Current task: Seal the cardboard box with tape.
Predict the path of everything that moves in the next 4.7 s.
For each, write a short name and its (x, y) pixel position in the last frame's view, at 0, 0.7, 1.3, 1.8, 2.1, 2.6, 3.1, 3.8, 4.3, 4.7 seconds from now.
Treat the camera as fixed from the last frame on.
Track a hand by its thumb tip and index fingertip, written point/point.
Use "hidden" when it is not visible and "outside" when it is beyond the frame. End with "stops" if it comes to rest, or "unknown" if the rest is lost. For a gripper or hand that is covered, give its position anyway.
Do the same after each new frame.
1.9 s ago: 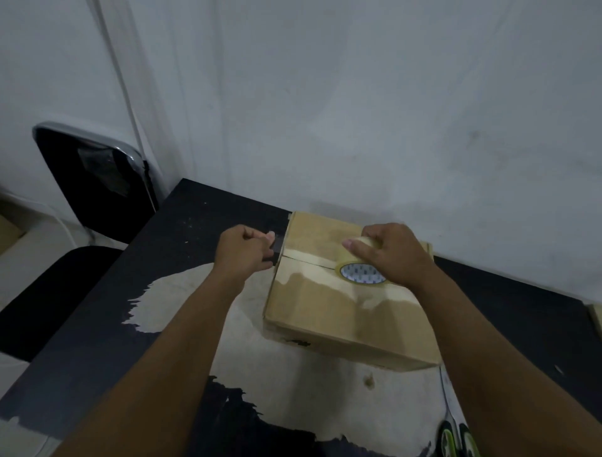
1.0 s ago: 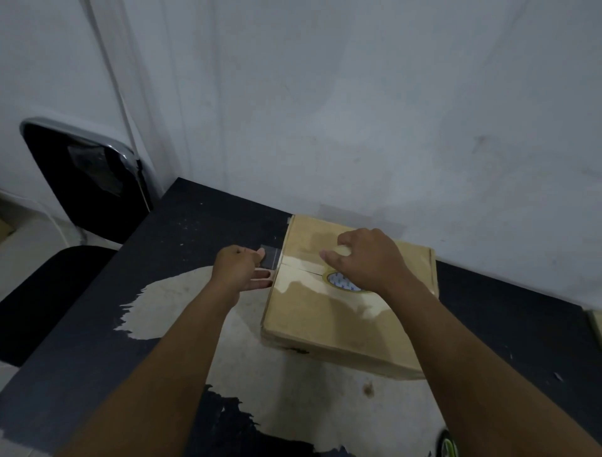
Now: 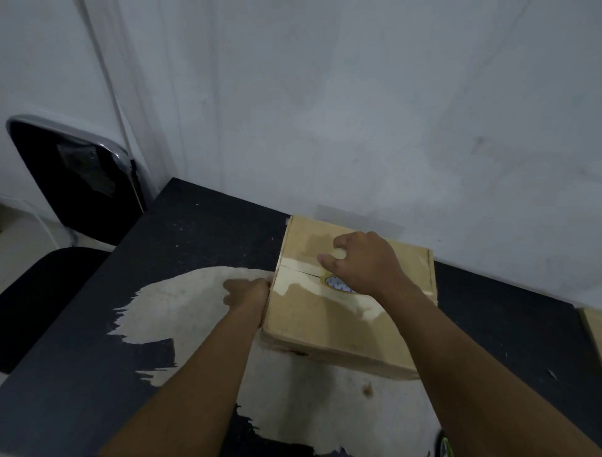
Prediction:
roll of clear packing tape: (340, 273) (344, 275) (386, 286) (431, 297) (432, 294) (446, 303) (467, 318) (454, 314) (464, 316) (464, 316)
left hand: (262, 281)/(247, 281) (296, 349)/(308, 238) (300, 342)/(302, 234) (300, 342)/(299, 234) (310, 345)/(336, 231) (324, 345)/(345, 232) (325, 344)/(337, 232) (326, 343)/(336, 233) (327, 343)/(337, 234) (323, 341)/(348, 235)
right hand: (320, 248)/(332, 241) (322, 255)/(344, 260) (376, 291)/(365, 267) (444, 311)/(411, 285) (435, 306)/(407, 282) (457, 313)/(427, 287) (475, 342)/(442, 300) (462, 337)/(433, 294) (429, 319)/(425, 296) (415, 319)/(416, 290)

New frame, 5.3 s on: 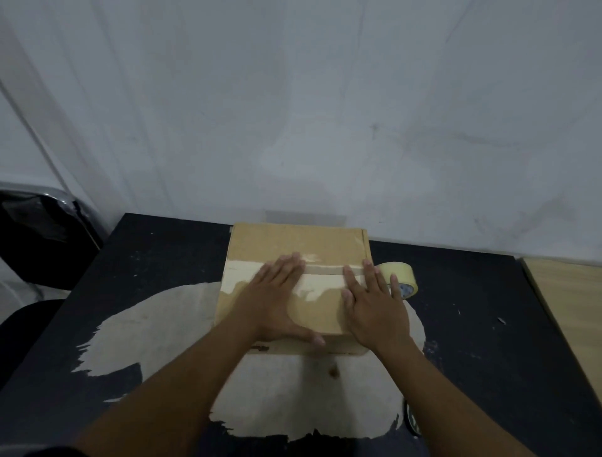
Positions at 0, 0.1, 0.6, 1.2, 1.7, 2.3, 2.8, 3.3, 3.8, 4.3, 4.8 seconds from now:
brown cardboard box: (296, 288) (296, 288) (296, 288) (296, 288) (281, 290) (269, 282) (264, 277) stops
roll of clear packing tape: (398, 280) (398, 280) (398, 280) (398, 280) (377, 301) (372, 308) (371, 322) (381, 326) (376, 328) (386, 328) (377, 339)
scissors with black and green handles: (410, 412) (410, 412) (410, 412) (410, 412) (410, 412) (410, 412) (410, 412) (410, 412) (410, 412) (410, 412) (418, 377)
left hand: (321, 339)/(301, 259) (294, 321)/(271, 253) (338, 308)/(302, 265) (284, 340)/(259, 261) (337, 356)/(307, 270) (340, 330)/(333, 276) (334, 334)/(331, 278) (347, 289)/(330, 270) (347, 291)/(331, 266) (342, 302)/(331, 263) (342, 354)/(331, 283)
right hand: (350, 290)/(349, 266) (350, 290)/(349, 265) (347, 293)/(348, 265) (346, 293)/(348, 269) (377, 320)/(369, 286) (374, 322)/(356, 296) (374, 330)/(348, 301) (373, 337)/(354, 303) (373, 342)/(345, 305) (369, 338)/(348, 304) (409, 421)/(414, 403)

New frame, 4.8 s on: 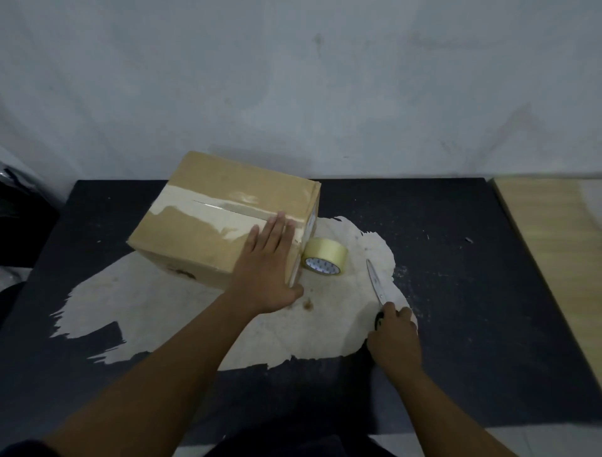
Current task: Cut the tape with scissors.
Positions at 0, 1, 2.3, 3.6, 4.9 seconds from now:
roll of clear packing tape: (325, 257) (325, 257) (325, 257) (325, 257) (371, 258)
scissors with black and green handles: (382, 298) (370, 325) (298, 283) (333, 329) (361, 331)
left hand: (305, 285)/(289, 219) (300, 289)/(288, 219) (280, 277)/(288, 225) (304, 239)/(297, 212) (299, 229)/(302, 209)
right hand: (378, 337)/(383, 322) (372, 342)/(377, 342) (284, 303)/(299, 297) (333, 358)/(348, 337) (359, 282)/(366, 256)

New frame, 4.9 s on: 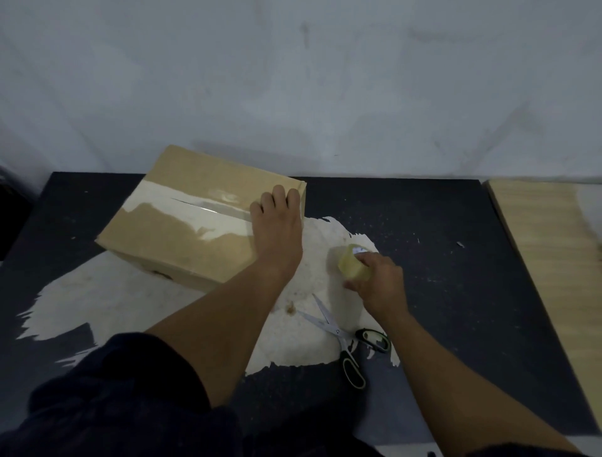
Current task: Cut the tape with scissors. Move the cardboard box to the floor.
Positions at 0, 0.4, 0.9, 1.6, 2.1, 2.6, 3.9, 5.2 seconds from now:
brown cardboard box: (204, 221) (204, 221) (210, 227) (158, 260) outside outside hidden hidden
roll of clear packing tape: (356, 264) (346, 278) (354, 283) (354, 283) (354, 283) hidden hidden hidden
left hand: (281, 231)/(285, 210) (287, 255)/(266, 212) (152, 202)/(142, 190) (71, 253)/(74, 226) outside unknown
right hand: (343, 286)/(352, 260) (344, 302)/(342, 272) (267, 234)/(284, 224) (224, 266)/(243, 251) (49, 323)/(74, 271) outside unknown

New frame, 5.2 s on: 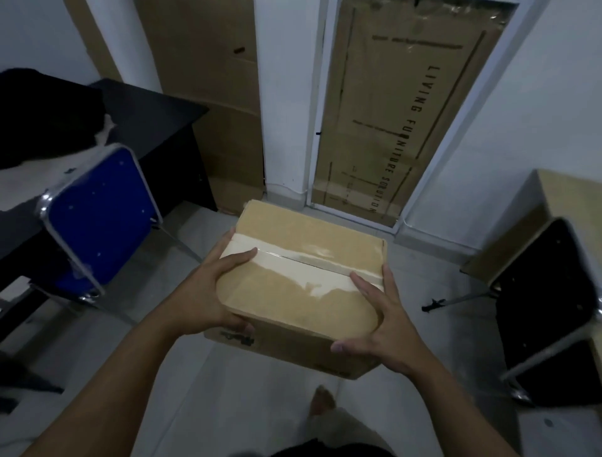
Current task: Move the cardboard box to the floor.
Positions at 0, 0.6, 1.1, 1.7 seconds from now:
brown cardboard box: (301, 287) (272, 166) (274, 170) (274, 201)
left hand: (255, 333)/(258, 250) (243, 189)/(249, 155) (253, 187)/(259, 164) (259, 215)/(263, 197)
right hand: (333, 354)/(352, 273) (286, 189)/(299, 165) (283, 184)/(293, 169) (279, 214)/(288, 201)

